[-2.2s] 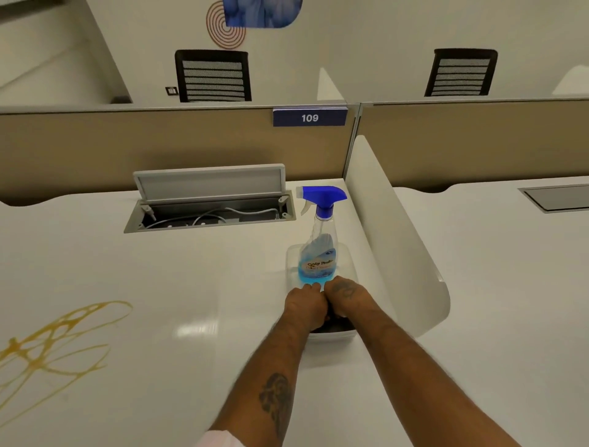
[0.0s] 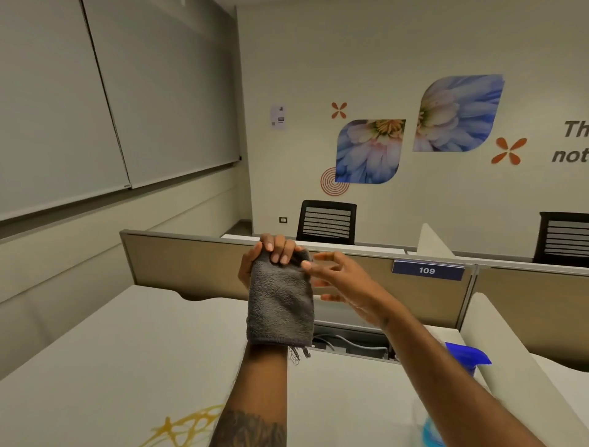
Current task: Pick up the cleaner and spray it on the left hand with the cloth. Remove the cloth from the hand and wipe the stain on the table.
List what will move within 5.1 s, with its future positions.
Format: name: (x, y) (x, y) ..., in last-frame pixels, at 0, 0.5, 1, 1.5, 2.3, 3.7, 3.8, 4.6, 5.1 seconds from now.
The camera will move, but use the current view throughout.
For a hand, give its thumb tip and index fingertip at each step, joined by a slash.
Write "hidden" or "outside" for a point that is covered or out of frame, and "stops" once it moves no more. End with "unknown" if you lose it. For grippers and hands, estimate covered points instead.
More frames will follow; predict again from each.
dark grey cloth: (281, 299) (283, 299) (278, 302) (252, 284) (231, 266) (239, 289) (240, 294) (226, 306) (222, 306)
blue cleaner spray bottle: (449, 402) (449, 402) (453, 407) (421, 354) (346, 337) (371, 390) (375, 399) (372, 429) (371, 432)
left hand: (272, 237)/(281, 245) (277, 239)/(285, 247) (267, 241)/(275, 249) (242, 223)/(250, 230) (219, 209)/(229, 218) (228, 234)/(237, 241) (229, 239)/(240, 246) (223, 249)/(231, 256) (222, 247)/(230, 254)
right hand: (303, 267)/(311, 260) (442, 341)/(467, 311) (442, 367)/(459, 361) (395, 293)/(397, 290) (283, 236)/(280, 247) (361, 324)/(351, 321) (368, 336)/(361, 333) (368, 372)/(368, 371) (374, 394)/(383, 368)

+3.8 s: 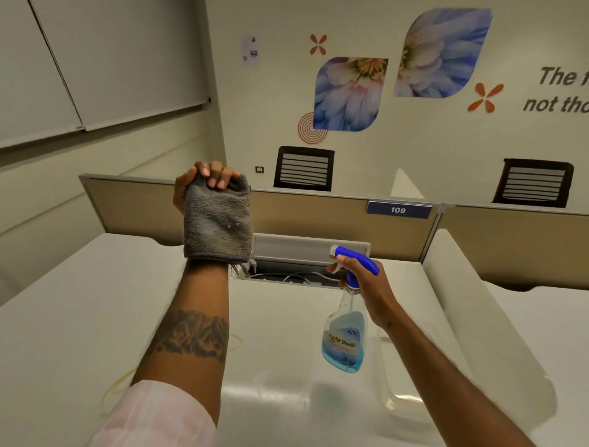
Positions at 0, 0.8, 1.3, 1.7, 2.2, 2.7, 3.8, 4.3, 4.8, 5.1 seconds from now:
dark grey cloth: (218, 219) (207, 232) (206, 232) (204, 234) (200, 243) (204, 265) (202, 319) (216, 354) (237, 339) (171, 343)
blue cleaner spray bottle: (346, 315) (341, 339) (341, 342) (342, 346) stops
left hand: (204, 166)/(215, 173) (198, 177)/(207, 185) (196, 174)/(205, 182) (192, 170)/(202, 179) (180, 169)/(214, 157) (173, 226)/(213, 234) (114, 271)/(121, 261) (65, 366)/(63, 347) (69, 377)/(71, 360) (69, 378)/(71, 359)
right hand: (343, 258)/(336, 258) (342, 290)/(341, 293) (346, 305)/(354, 289) (293, 226)/(294, 219) (219, 225)/(220, 229) (216, 237)/(215, 239) (219, 305)/(207, 300) (208, 346)/(223, 335) (223, 334)/(235, 316) (152, 348)/(160, 328)

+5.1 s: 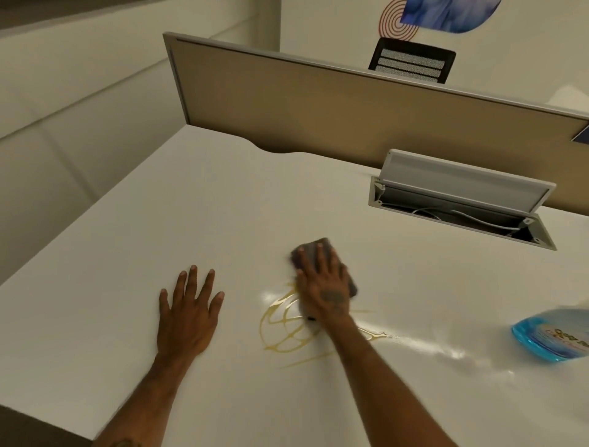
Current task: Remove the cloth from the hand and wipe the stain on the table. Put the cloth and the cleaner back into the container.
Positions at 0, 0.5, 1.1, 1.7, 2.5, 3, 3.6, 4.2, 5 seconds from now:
dark grey cloth: (322, 273) (375, 290) (260, 355) (436, 300) (346, 383) (363, 393) (369, 402) (424, 412) outside
left hand: (217, 297)/(207, 273) (213, 296)/(205, 271) (215, 297)/(207, 271) (214, 296)/(206, 271) (215, 298)/(206, 276) (326, 341)/(305, 333) (358, 388)/(326, 378) (405, 389)/(369, 387) outside
right hand: (300, 276)/(303, 253) (360, 295)/(357, 271) (237, 387)/(229, 351) (415, 293)/(428, 272) (352, 416)/(322, 389) (401, 380)/(402, 351) (391, 402)/(405, 399) (468, 407)/(459, 398) outside

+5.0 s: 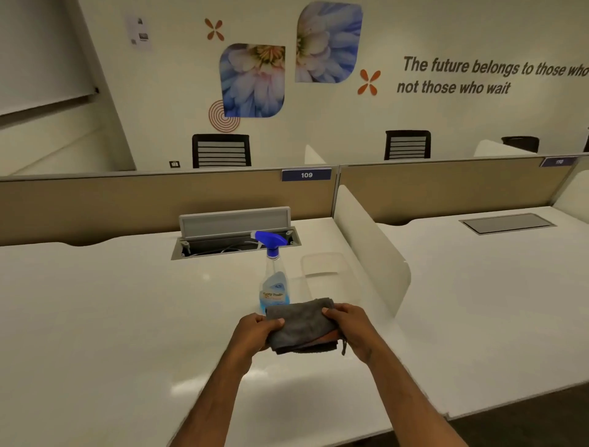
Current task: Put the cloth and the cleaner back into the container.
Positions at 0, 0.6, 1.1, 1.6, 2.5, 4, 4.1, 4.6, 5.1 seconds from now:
dark grey cloth: (303, 325) (338, 288) (335, 277) (336, 285) (336, 289) (327, 280) stops
blue cleaner spray bottle: (274, 277) (274, 277) (274, 277) (274, 277) (274, 277) (294, 218) (303, 206) (328, 237) (327, 252)
left hand: (283, 321)/(276, 324) (320, 287)/(305, 281) (321, 277)/(305, 273) (327, 287)/(323, 272) (326, 291)/(318, 280) (262, 319)/(250, 311) stops
right hand: (325, 311)/(324, 309) (353, 278)/(354, 270) (350, 273)/(350, 257) (338, 278)/(341, 272) (338, 292)/(340, 282) (296, 210)/(298, 198) (306, 199)/(308, 186) (328, 227)/(328, 215) (326, 241)/(328, 229)

